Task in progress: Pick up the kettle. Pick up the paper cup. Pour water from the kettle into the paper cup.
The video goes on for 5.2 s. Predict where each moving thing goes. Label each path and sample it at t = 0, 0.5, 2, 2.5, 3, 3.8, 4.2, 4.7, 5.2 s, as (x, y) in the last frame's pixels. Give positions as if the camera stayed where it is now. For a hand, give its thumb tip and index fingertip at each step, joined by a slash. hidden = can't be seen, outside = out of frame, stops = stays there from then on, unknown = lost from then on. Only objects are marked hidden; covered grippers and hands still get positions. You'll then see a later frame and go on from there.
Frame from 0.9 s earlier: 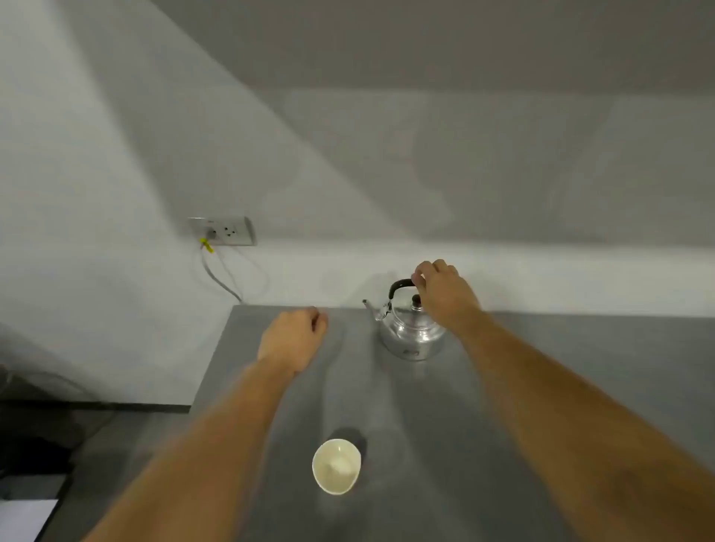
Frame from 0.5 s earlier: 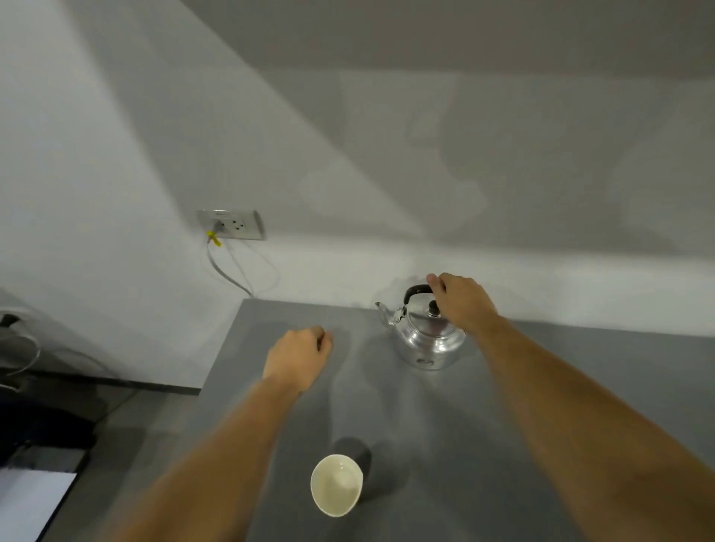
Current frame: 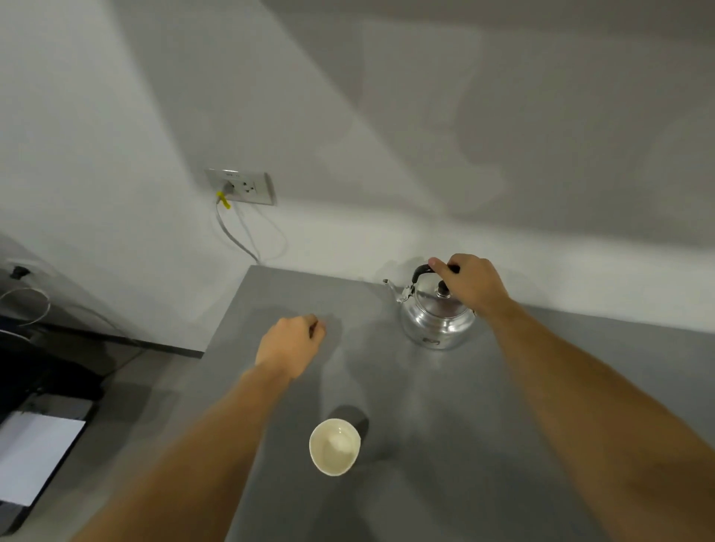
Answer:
silver metal kettle with black handle: (437, 314) (443, 364) (430, 487) (440, 464) (442, 464) (446, 462) stops
left hand: (318, 322)/(309, 340) (303, 395)/(296, 416) (351, 478)/(341, 432) stops
right hand: (432, 257)/(449, 282) (442, 294)/(456, 317) (360, 421)/(396, 435) (343, 420)/(378, 430) (343, 420)/(378, 428) (345, 420)/(377, 435) stops

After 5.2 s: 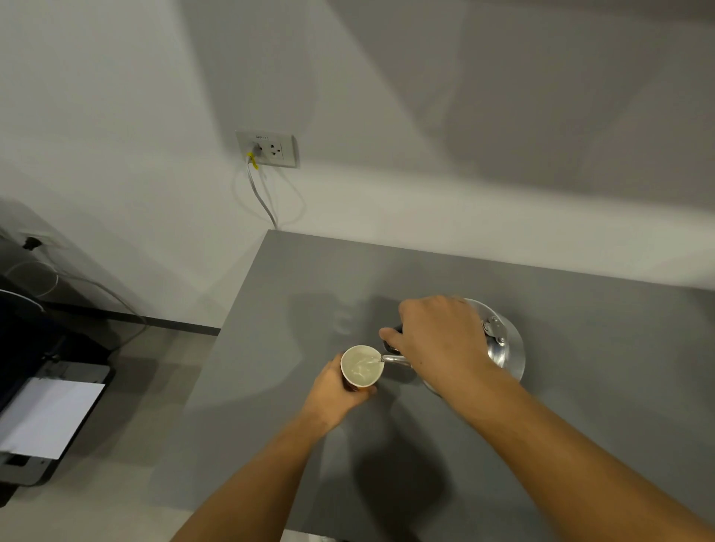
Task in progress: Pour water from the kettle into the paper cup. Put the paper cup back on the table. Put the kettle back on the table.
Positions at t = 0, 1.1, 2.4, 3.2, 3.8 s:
silver metal kettle with black handle: (468, 349) (461, 359) (481, 394) (480, 279) (451, 256)
left hand: (377, 390)/(366, 359) (376, 390)/(364, 359) (364, 351)/(360, 345) (370, 264)/(364, 283) (374, 253)/(368, 275)
right hand: (385, 319)/(413, 327) (391, 315)/(417, 325) (461, 323)/(483, 351) (476, 223)/(487, 246) (447, 208)/(457, 226)

